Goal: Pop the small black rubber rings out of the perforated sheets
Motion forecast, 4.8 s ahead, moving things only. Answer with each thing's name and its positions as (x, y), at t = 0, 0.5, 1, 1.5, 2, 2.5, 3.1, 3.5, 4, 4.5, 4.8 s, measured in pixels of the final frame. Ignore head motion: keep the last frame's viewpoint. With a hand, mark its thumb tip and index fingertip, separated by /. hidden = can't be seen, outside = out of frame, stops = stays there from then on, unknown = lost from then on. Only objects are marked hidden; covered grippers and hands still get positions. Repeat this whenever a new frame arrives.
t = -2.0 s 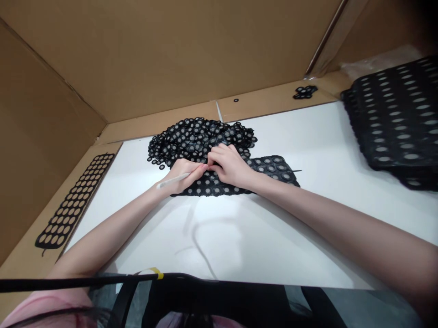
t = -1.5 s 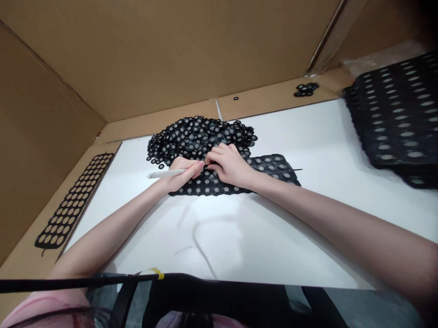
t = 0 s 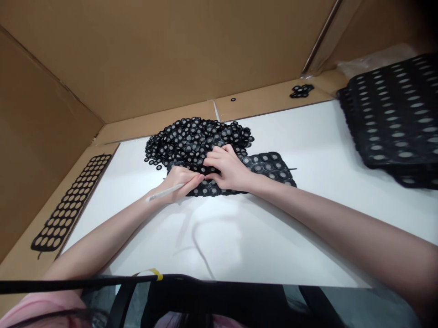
white pen-like tool: (172, 190) (161, 187) (163, 199) (166, 202) (169, 198) (167, 197) (163, 208) (164, 207) (166, 202) (161, 191) (154, 186)
black perforated rubber ring sheet: (232, 176) (231, 176) (229, 178) (227, 179) (228, 179) (228, 180) (229, 183) stops
left hand: (201, 177)/(190, 190) (193, 172)/(184, 191) (197, 187)/(189, 200) (199, 186)/(189, 201) (201, 188)/(185, 201) (199, 187)/(188, 202) (198, 198)/(188, 210) (200, 196)/(187, 208) (202, 198)/(183, 208) (194, 187)/(185, 208) (179, 177)/(186, 180)
right hand: (206, 175)/(209, 173) (204, 184)/(209, 172) (205, 187)/(200, 173) (205, 187)/(204, 178) (205, 187)/(204, 179) (205, 192)/(201, 177) (207, 197)/(198, 177) (208, 197)/(197, 178) (208, 197)/(195, 178) (207, 200)/(195, 174) (199, 177)/(199, 170)

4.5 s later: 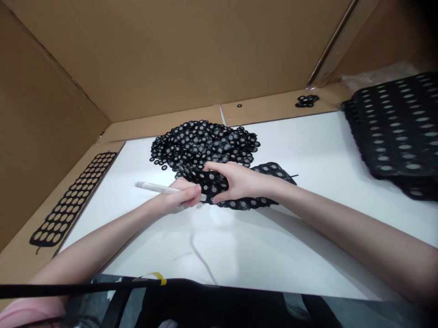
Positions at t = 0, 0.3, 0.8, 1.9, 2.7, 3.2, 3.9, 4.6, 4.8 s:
white pen-like tool: (168, 190) (161, 185) (170, 177) (173, 182) (178, 195) (180, 194) (176, 194) (170, 188) (163, 181)
left hand: (202, 187)/(191, 209) (188, 177)/(193, 181) (196, 173)/(190, 170) (199, 174)/(194, 176) (208, 178)/(195, 183) (206, 178)/(195, 185) (204, 177)/(194, 185) (194, 174)/(193, 186) (190, 169)/(193, 171)
right hand: (212, 202)/(202, 175) (206, 178)/(205, 172) (202, 169)/(204, 170) (203, 169)/(209, 172) (205, 169)/(210, 173) (206, 170)/(209, 174) (204, 170)/(207, 173) (202, 176)/(205, 173) (201, 176)/(205, 174)

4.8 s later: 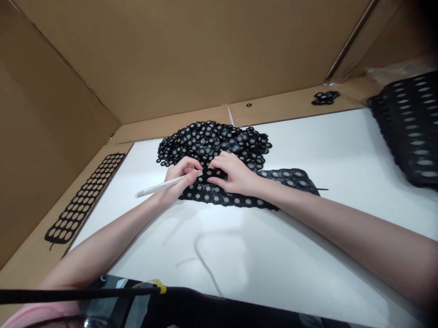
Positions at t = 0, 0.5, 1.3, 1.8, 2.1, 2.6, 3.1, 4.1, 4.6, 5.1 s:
white pen-like tool: (169, 183) (174, 191) (177, 194) (170, 187) (166, 194) (173, 200) (172, 199) (163, 204) (164, 208) (164, 208)
left hand: (196, 171)/(200, 173) (203, 180)/(200, 191) (207, 184)/(193, 194) (200, 178)/(193, 193) (198, 185)/(202, 193) (205, 191)/(195, 201) (207, 193)/(190, 203) (198, 197)/(192, 203) (198, 200)/(194, 209) (201, 202)/(188, 211)
right hand: (208, 178)/(212, 176) (209, 180)/(210, 176) (210, 180)/(213, 179) (206, 189)/(209, 176) (208, 191)/(206, 175) (208, 192)/(208, 178) (209, 191)/(206, 179) (209, 200)/(202, 182) (209, 201)/(197, 180) (208, 201)/(195, 176)

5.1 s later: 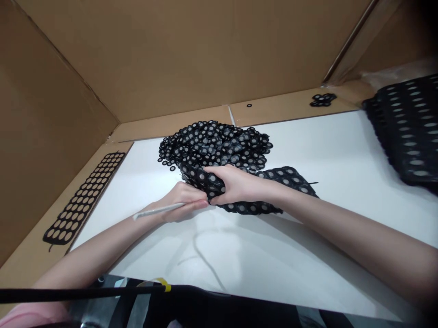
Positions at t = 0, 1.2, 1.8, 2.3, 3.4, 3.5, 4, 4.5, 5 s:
white pen-like tool: (168, 208) (143, 176) (163, 182) (168, 186) (165, 188) (162, 187) (150, 194) (158, 192) (160, 195)
black perforated rubber ring sheet: (249, 190) (238, 191) (244, 193) stops
left hand: (205, 202)/(192, 210) (171, 164)/(168, 182) (189, 172)/(187, 183) (195, 177)/(186, 189) (195, 180)/(185, 194) (193, 180)/(184, 195) (178, 178)/(190, 192) (185, 180)/(187, 195) (189, 182)/(186, 196)
right hand: (211, 201)/(197, 176) (196, 190)/(199, 175) (197, 180)/(202, 178) (198, 178)/(204, 180) (200, 178)/(203, 182) (199, 178)/(201, 180) (199, 182)/(201, 180) (198, 191)/(201, 183) (198, 190)/(204, 185)

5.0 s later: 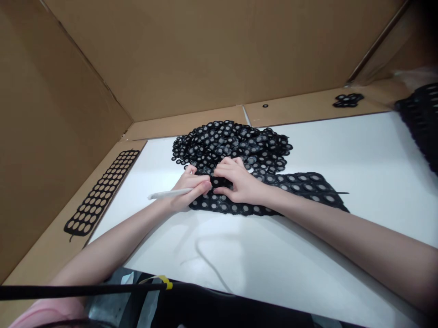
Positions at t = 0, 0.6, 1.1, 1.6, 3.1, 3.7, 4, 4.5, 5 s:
white pen-like tool: (178, 192) (181, 189) (177, 204) (174, 206) (173, 206) (176, 199) (161, 184) (169, 185) (170, 188)
left hand: (208, 181)/(202, 195) (212, 185)/(199, 199) (207, 189)/(202, 201) (208, 197)/(201, 209) (209, 200)/(196, 216) (211, 204)/(193, 216) (172, 166)/(198, 189) (190, 181)/(192, 182) (191, 182)/(194, 187)
right hand: (214, 189)/(221, 185) (216, 189)/(219, 187) (213, 200)/(212, 182) (213, 201)/(210, 178) (213, 207)/(206, 181) (213, 207)/(206, 183) (208, 201)/(207, 182) (203, 185)/(203, 184) (203, 185)/(205, 185)

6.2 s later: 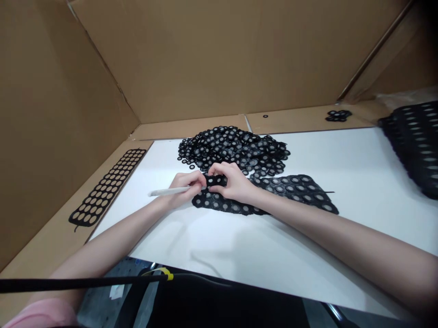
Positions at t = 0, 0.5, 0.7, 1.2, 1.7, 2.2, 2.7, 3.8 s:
white pen-like tool: (177, 190) (178, 192) (181, 194) (177, 190) (179, 201) (180, 195) (172, 184) (175, 193)
left hand: (199, 183)/(202, 188) (201, 185)/(203, 194) (202, 189)/(201, 200) (201, 183)/(203, 188) (204, 189)/(202, 198) (201, 192)/(199, 201) (197, 185)/(199, 193) (201, 182)/(206, 188)

